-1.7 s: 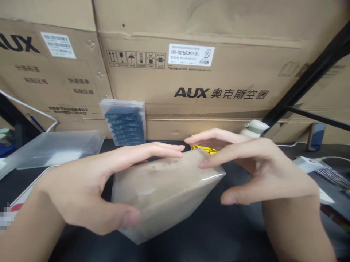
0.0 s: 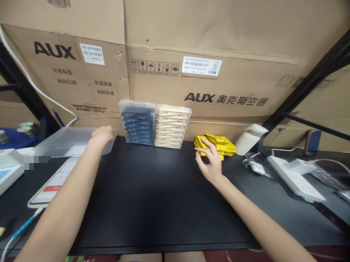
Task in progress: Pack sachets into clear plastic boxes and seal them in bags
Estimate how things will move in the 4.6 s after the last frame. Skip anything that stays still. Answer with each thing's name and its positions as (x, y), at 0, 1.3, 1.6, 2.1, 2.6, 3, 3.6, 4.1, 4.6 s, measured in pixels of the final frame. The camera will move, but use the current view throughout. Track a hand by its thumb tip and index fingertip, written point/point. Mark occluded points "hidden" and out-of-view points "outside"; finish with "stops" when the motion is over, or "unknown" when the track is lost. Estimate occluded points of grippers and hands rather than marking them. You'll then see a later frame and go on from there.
clear plastic box with white label: (74, 143) (159, 175) (170, 169) (168, 169) (169, 163) (156, 157) (152, 157) (151, 159) (149, 156)
yellow sachet: hidden hidden hidden hidden hidden (205, 144) (205, 144) (208, 142) (197, 160)
left hand: (119, 137)/(112, 131) (204, 174)/(208, 164) (151, 148)/(146, 138) (143, 145)/(143, 145) (147, 149)/(146, 140) (134, 141)/(132, 135) (133, 141)/(133, 136) (133, 142)/(134, 137) (130, 140)/(130, 137)
right hand: (198, 154)/(195, 150) (188, 160)/(184, 157) (190, 154)/(195, 151) (190, 151)/(186, 160) (189, 152)/(189, 150) (186, 160)/(184, 159) (202, 149)/(201, 148) (210, 145)/(209, 134) (194, 151)/(196, 151)

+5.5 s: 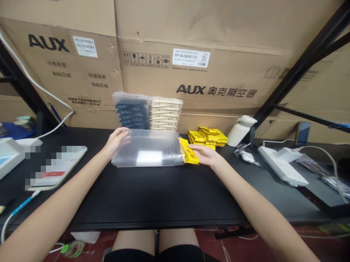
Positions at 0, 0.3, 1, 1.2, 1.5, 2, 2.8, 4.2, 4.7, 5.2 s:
clear plastic box with white label: (148, 148) (147, 150) (153, 153) (153, 152) (157, 156) (156, 154) (160, 161) (186, 190) (184, 185) (155, 154)
yellow sachet: (189, 151) (187, 156) (188, 158) (187, 153) (185, 156) (182, 160) (183, 164) (148, 177) (143, 175) (126, 156)
left hand: (129, 132)/(128, 130) (129, 132)/(128, 129) (134, 135)/(135, 133) (135, 134)/(135, 133) (141, 138)/(140, 133) (138, 136)/(138, 132) (145, 142)/(145, 140) (164, 155)/(164, 146) (161, 152)/(162, 144) (140, 139)/(140, 137)
right hand: (187, 147)/(181, 146) (186, 150)/(177, 149) (185, 152)/(179, 149) (185, 147)/(182, 145) (186, 145)/(178, 145) (180, 149)/(175, 151) (177, 151)/(179, 157) (155, 179)/(154, 173) (156, 182)/(149, 171) (197, 145)/(191, 145)

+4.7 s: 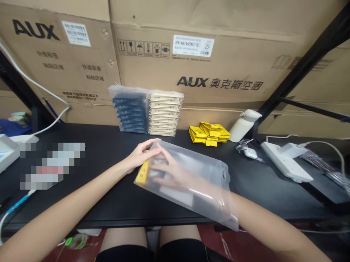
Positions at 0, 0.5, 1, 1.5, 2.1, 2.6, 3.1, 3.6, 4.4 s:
clear plastic box with white label: (184, 182) (155, 150) (156, 151) (155, 150) (151, 146) (149, 144) (148, 145) (151, 147) (156, 156)
yellow sachet: (142, 172) (125, 152) (125, 152) (124, 152) (121, 149) (120, 148) (119, 147) (121, 149) (125, 154)
yellow sachet: (198, 132) (198, 132) (196, 133) (194, 134) (198, 132) (188, 142) (184, 147) (176, 140) (165, 157)
left hand: (161, 148)/(162, 140) (139, 135)/(139, 133) (140, 136)/(139, 133) (139, 135)/(139, 133) (134, 132)/(133, 130) (131, 131)/(129, 129) (130, 131)/(130, 129) (133, 133)/(132, 131) (141, 137)/(142, 136)
right hand: (156, 179)/(148, 168) (199, 141)/(192, 141) (199, 142)/(195, 131) (198, 142)/(193, 136) (202, 133)/(204, 129) (194, 137)/(194, 135) (189, 142)/(188, 141) (188, 149)/(181, 136) (186, 167)/(169, 151)

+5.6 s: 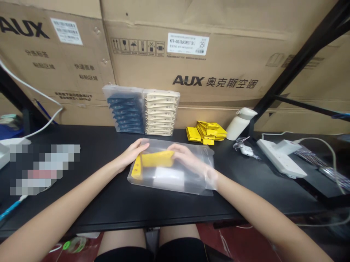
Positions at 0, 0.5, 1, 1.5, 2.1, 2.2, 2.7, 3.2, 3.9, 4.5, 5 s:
clear plastic box with white label: (170, 167) (177, 174) (179, 185) (167, 169) (148, 149) (148, 149) (150, 149) (150, 149) (149, 147) (155, 149) (178, 166)
yellow sachet: (137, 166) (140, 167) (139, 174) (130, 162) (118, 149) (118, 149) (119, 149) (118, 149) (119, 148) (124, 152) (142, 166)
yellow sachet: (157, 159) (151, 167) (147, 170) (138, 159) (125, 147) (125, 147) (126, 147) (126, 146) (126, 145) (130, 146) (148, 156)
yellow sachet: (193, 132) (193, 132) (193, 132) (193, 132) (193, 132) (193, 132) (192, 132) (196, 130) (186, 141) (162, 159) (156, 172)
left hand: (151, 143)/(152, 143) (151, 142)/(157, 141) (156, 153)/(160, 143) (147, 146)/(149, 136) (131, 136)/(130, 130) (131, 136)/(130, 131) (132, 136)/(131, 131) (132, 136)/(130, 131) (131, 135)/(129, 131) (136, 137)/(133, 127) (155, 147)/(155, 139)
right hand: (171, 156)/(167, 154) (161, 164)/(163, 153) (158, 179)/(152, 165) (163, 168)/(157, 150) (193, 138)/(190, 139) (194, 138)/(191, 140) (193, 138)/(190, 134) (197, 129)/(199, 118) (190, 134)/(192, 132) (178, 153)/(174, 153) (172, 162)/(166, 162)

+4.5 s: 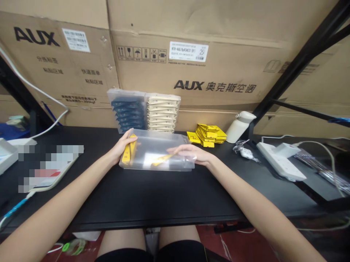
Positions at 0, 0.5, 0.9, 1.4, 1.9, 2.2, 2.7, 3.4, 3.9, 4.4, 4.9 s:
clear plastic box with white label: (156, 151) (179, 168) (181, 178) (182, 183) (154, 151) (154, 151) (153, 149) (150, 146) (151, 146) (152, 145) (155, 151)
yellow sachet: (126, 153) (143, 167) (142, 171) (141, 171) (123, 154) (123, 154) (122, 152) (120, 151) (121, 151) (123, 151) (125, 154)
yellow sachet: (132, 148) (150, 157) (151, 159) (148, 165) (127, 150) (127, 149) (126, 148) (124, 147) (125, 146) (127, 146) (129, 149)
yellow sachet: (164, 159) (159, 170) (155, 170) (149, 170) (131, 154) (131, 154) (130, 152) (127, 150) (128, 150) (130, 150) (132, 154)
yellow sachet: (193, 137) (193, 137) (193, 137) (193, 137) (193, 137) (193, 138) (188, 139) (192, 142) (182, 144) (183, 148) (173, 150)
left hand: (138, 139)/(135, 129) (156, 149)/(156, 141) (160, 153)/(160, 142) (161, 154)/(161, 141) (138, 139)/(137, 131) (138, 139)/(137, 133) (136, 138)/(135, 131) (133, 135)/(130, 128) (134, 136)/(132, 130) (135, 135)/(132, 129) (138, 138)/(137, 133)
right hand: (179, 154)/(175, 154) (173, 163)/(167, 163) (162, 164)/(159, 160) (157, 173)/(158, 149) (187, 142)/(185, 143) (191, 143)/(189, 135) (186, 146)/(188, 139) (202, 128)/(207, 139) (188, 139)/(188, 139) (189, 141)/(188, 141) (182, 152)/(178, 145)

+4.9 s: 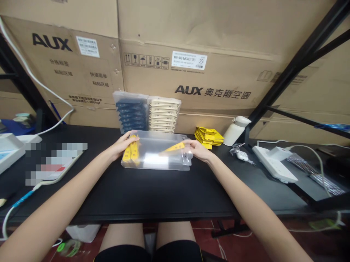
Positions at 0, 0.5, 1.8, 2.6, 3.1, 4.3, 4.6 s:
clear plastic box with white label: (156, 151) (157, 150) (162, 156) (168, 165) (174, 175) (160, 154) (155, 151)
yellow sachet: (127, 153) (129, 153) (133, 156) (135, 164) (137, 169) (129, 156) (126, 153)
yellow sachet: (131, 148) (132, 148) (137, 152) (140, 159) (143, 164) (134, 151) (130, 148)
yellow sachet: (135, 151) (136, 151) (141, 155) (143, 163) (146, 168) (137, 155) (133, 152)
yellow sachet: (173, 148) (168, 148) (168, 149) (161, 161) (156, 167) (144, 150) (140, 147)
left hand: (140, 138)/(139, 134) (142, 139)/(141, 135) (147, 143)/(146, 139) (152, 149)/(153, 143) (157, 152)/(158, 146) (147, 144)/(144, 135) (142, 142)/(140, 134)
right hand: (181, 152)/(177, 146) (178, 148)/(176, 145) (176, 150)/(173, 146) (170, 160)/(166, 153) (163, 165)/(159, 154) (180, 146)/(178, 147) (201, 136)/(200, 133)

